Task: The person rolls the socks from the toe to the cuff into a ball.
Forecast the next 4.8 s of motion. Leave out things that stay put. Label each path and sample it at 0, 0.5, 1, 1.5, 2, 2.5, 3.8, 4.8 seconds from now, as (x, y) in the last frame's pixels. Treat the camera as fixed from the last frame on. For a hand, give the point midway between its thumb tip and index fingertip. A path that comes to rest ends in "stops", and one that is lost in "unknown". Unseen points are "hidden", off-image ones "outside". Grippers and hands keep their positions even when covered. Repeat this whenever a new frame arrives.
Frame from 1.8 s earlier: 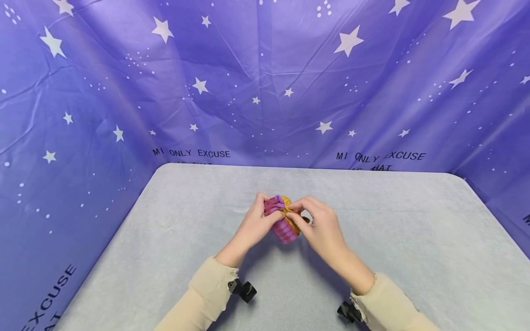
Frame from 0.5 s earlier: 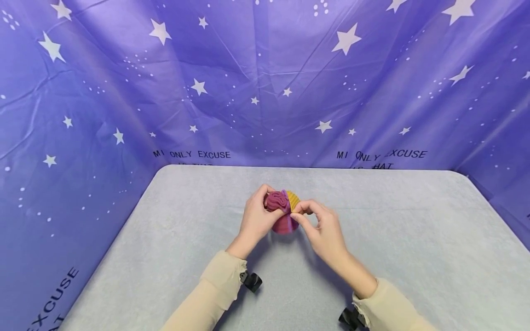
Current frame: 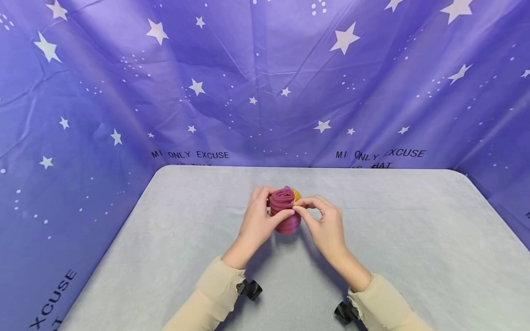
purple striped socks with yellow cuffs: (285, 210) (282, 205) (282, 208) (282, 208) (281, 214) (276, 207) (275, 199) (287, 221)
left hand: (291, 202) (284, 197) (286, 200) (283, 201) (280, 204) (275, 198) (272, 192) (281, 212)
right hand: (299, 206) (303, 213) (310, 218) (305, 206) (300, 219) (301, 225) (297, 203) (299, 208)

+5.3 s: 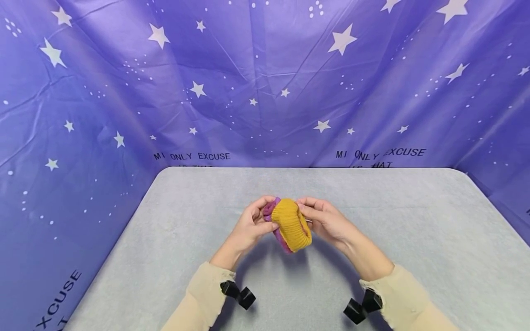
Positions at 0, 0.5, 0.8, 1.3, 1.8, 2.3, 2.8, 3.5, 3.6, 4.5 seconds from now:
purple striped socks with yellow cuffs: (289, 224) (292, 220) (288, 212) (293, 211) (291, 211) (287, 203) (287, 204) (291, 197) (294, 199) (295, 202)
left hand: (283, 217) (287, 212) (285, 206) (290, 208) (291, 205) (288, 199) (288, 205) (291, 199) stops

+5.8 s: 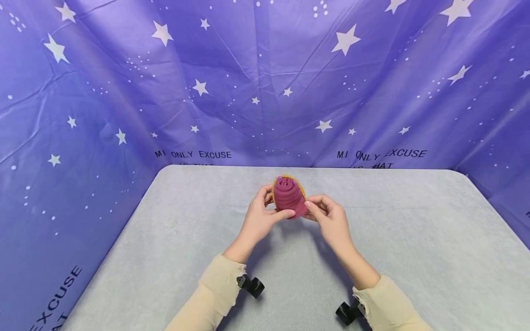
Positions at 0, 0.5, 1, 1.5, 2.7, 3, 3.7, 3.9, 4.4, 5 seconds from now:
purple striped socks with yellow cuffs: (289, 198) (287, 199) (282, 195) (294, 196) (285, 197) (289, 203) (284, 207) (283, 207) (287, 212) (285, 212)
right hand: (310, 203) (306, 208) (299, 220) (309, 209) (295, 220) (308, 200) (308, 210) (305, 215) (306, 209) (302, 217)

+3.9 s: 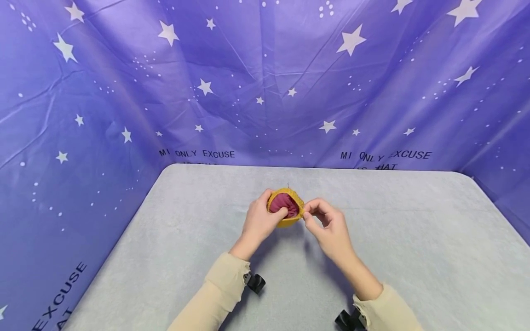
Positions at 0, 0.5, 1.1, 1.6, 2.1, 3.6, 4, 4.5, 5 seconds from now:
purple striped socks with yellow cuffs: (286, 207) (290, 212) (288, 212) (286, 212) (290, 216) (298, 219) (303, 217) (308, 207) (309, 211)
left hand: (287, 206) (297, 206) (293, 204) (289, 206) (290, 211) (299, 216) (303, 216) (305, 207) (305, 213)
right hand: (308, 215) (309, 209) (305, 217) (304, 214) (310, 210) (309, 209) (311, 210) (317, 202) (319, 205)

